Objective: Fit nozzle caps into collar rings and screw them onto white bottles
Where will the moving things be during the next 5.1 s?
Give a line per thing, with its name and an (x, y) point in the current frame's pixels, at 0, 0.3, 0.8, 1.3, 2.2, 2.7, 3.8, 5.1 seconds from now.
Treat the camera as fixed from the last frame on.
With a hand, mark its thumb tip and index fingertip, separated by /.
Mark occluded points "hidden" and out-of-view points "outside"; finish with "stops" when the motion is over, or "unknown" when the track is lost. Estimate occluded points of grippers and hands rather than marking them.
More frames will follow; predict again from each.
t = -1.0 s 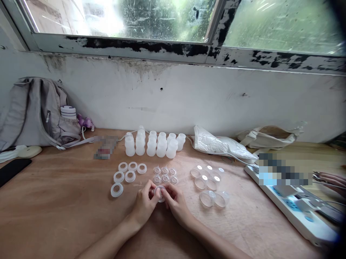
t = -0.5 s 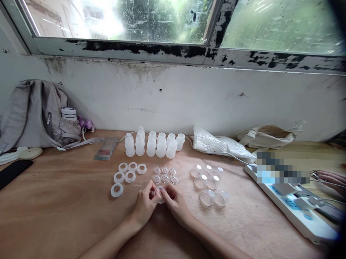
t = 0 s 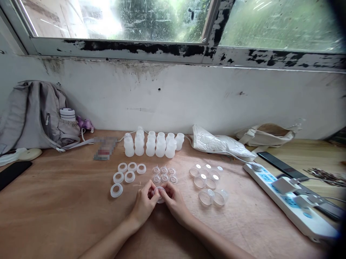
white collar ring with clear nozzle: (160, 194) (160, 192) (160, 190) (160, 193) (156, 188) (156, 187) (164, 183) (160, 182)
white plastic bottle: (150, 148) (150, 148) (150, 148) (150, 148) (150, 148) (150, 148) (153, 150) (146, 186)
left hand: (158, 190)/(156, 195) (158, 188)/(158, 190) (158, 192)/(159, 189) (159, 189)/(158, 192) (155, 186)/(156, 183) (160, 188)/(160, 181) (154, 145)/(154, 145) (145, 192)/(149, 179)
right hand: (158, 188)/(159, 193) (160, 187)/(160, 189) (161, 190)/(161, 188) (160, 188)/(159, 192) (164, 184)/(163, 176) (163, 185)/(163, 187) (171, 179)/(170, 183) (169, 180)/(168, 180)

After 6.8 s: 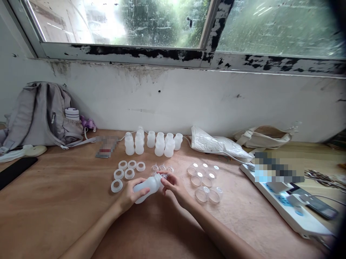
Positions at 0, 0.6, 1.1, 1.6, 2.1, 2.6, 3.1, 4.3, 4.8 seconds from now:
white collar ring with clear nozzle: (158, 181) (161, 181) (161, 179) (169, 184) (165, 185) (156, 171) (158, 173) (162, 172) (161, 175)
white plastic bottle: (145, 190) (150, 191) (152, 198) (159, 202) (158, 210) (150, 188) (145, 181) stops
clear dome cap: (202, 194) (202, 194) (202, 194) (202, 194) (202, 194) (202, 194) (186, 172) (168, 170) (168, 172)
left hand: (150, 188)/(152, 186) (155, 196)/(153, 181) (152, 188)/(156, 191) (165, 214)/(166, 205) (159, 204)/(167, 208) (155, 190)/(156, 183) (150, 185)/(146, 173) (147, 186)/(147, 175) (149, 189)/(147, 176)
right hand: (162, 180)/(158, 174) (159, 181)/(160, 182) (161, 185)/(159, 178) (160, 184)/(159, 185) (160, 180)/(160, 183) (187, 176)/(186, 172) (190, 174)/(188, 167) (169, 175)/(167, 165) (170, 178)/(165, 167)

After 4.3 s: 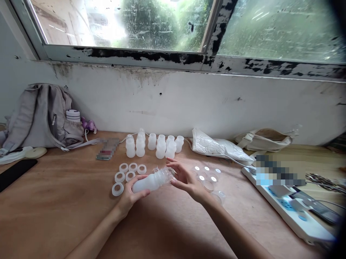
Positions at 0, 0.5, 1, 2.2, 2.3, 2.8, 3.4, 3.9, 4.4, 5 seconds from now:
white collar ring with clear nozzle: (163, 176) (163, 178) (164, 185) (150, 140) stops
white plastic bottle: (147, 184) (147, 186) (148, 192) (149, 149) stops
clear dome cap: (170, 173) (170, 176) (170, 182) (151, 136) stops
white collar ring: (130, 176) (130, 176) (130, 176) hidden hidden hidden (133, 177) (145, 182) (147, 184) (150, 183)
left hand: (149, 190)/(148, 178) (150, 192)/(149, 179) (152, 198)/(150, 182) (134, 180)/(137, 173) (132, 180)/(135, 174) (131, 180)/(132, 176) (135, 181)/(137, 180) (145, 187)/(147, 185) (147, 189)/(148, 188) (145, 181)/(148, 183)
right hand: (172, 179)/(169, 168) (172, 182)/(167, 170) (171, 190)/(166, 176) (150, 139)/(149, 134) (150, 139)/(150, 135) (150, 139)/(149, 135) (155, 146)/(154, 139) (161, 180)/(158, 176) (177, 173)/(174, 170) (169, 177)/(167, 173)

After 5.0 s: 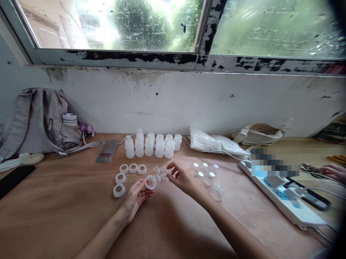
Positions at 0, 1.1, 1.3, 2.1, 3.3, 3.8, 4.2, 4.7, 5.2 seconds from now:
white collar ring: (151, 182) (155, 187) (155, 188) (151, 193) (152, 189) (152, 189) (152, 190) (153, 192) (152, 195)
clear silicone nozzle: (169, 173) (157, 186) (157, 187) (152, 191) (153, 188) (153, 188) (153, 188) (153, 191) (152, 194)
left hand: (146, 180)/(149, 183) (151, 187)/(157, 183) (150, 186)/(156, 182) (150, 190)/(152, 190) (151, 191)/(154, 187) (150, 193)/(154, 186) (149, 193)/(153, 187) (150, 189)/(154, 189) (152, 191)/(152, 194)
right hand: (169, 175)/(167, 171) (159, 183)/(155, 180) (156, 183)/(156, 185) (152, 188)/(154, 190) (154, 191)/(154, 187) (154, 192)/(155, 187) (153, 192)/(155, 188) (154, 190)/(155, 189) (153, 190)/(154, 193)

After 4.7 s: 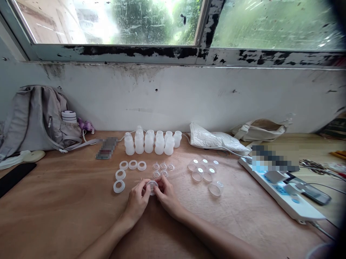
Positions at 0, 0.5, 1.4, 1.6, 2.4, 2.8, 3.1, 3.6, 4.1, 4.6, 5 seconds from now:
white plastic bottle: (151, 133) (151, 133) (151, 133) (151, 133) (151, 133) (151, 133) (151, 133) (151, 130) (161, 158) (160, 183) (157, 184)
white collar ring: (152, 188) (151, 191) (147, 183) (148, 185) (145, 185) (145, 181) (146, 181) (144, 179) (148, 179) (147, 178) (145, 179)
clear silicone nozzle: (152, 187) (152, 190) (149, 183) (153, 184) (149, 184) (145, 180) (146, 180) (143, 179) (143, 179) (141, 178) (139, 176)
left hand: (150, 185)/(153, 185) (151, 186)/(152, 190) (147, 181)/(147, 178) (148, 181)/(148, 179) (150, 186)/(151, 179) (146, 183)/(147, 177) (146, 183)/(147, 177) (145, 181)/(146, 175) (145, 179)/(145, 177) stops
right hand: (154, 185)/(154, 185) (152, 186)/(154, 189) (156, 182)/(154, 175) (156, 180)/(155, 177) (152, 182)/(153, 185) (161, 134)/(158, 132) (155, 133)/(151, 130) (155, 125)/(154, 126) (164, 154)/(168, 143) (158, 190)/(161, 173) (157, 193)/(156, 177)

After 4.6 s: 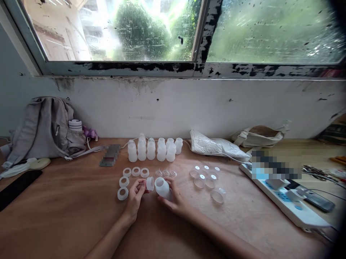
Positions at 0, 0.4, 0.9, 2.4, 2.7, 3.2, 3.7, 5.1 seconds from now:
white plastic bottle: (164, 189) (161, 191) (162, 195) (162, 203) (159, 200) (170, 221) (171, 226) (159, 200)
clear dome cap: (218, 196) (218, 196) (218, 196) (218, 196) (218, 196) (218, 196) (218, 196) (182, 168)
white collar ring: (150, 184) (149, 186) (151, 187) (151, 187) (149, 189) (157, 193) (158, 196) (165, 184)
clear silicone nozzle: (145, 184) (143, 183) (148, 183) (147, 182) (145, 184) (154, 186) (155, 188) (168, 177)
left hand: (146, 182)/(148, 182) (148, 183)/(147, 182) (147, 184)/(151, 179) (152, 187)/(151, 179) (156, 184)/(154, 177) (166, 194)/(164, 193) (165, 195)/(164, 192) (165, 192)/(163, 184)
right hand: (161, 197)/(164, 179) (160, 200)/(159, 184) (159, 206)/(158, 190) (158, 204)/(155, 200) (153, 210)/(153, 196) (166, 220)/(159, 221) (166, 216)/(158, 222) (181, 163)/(180, 165)

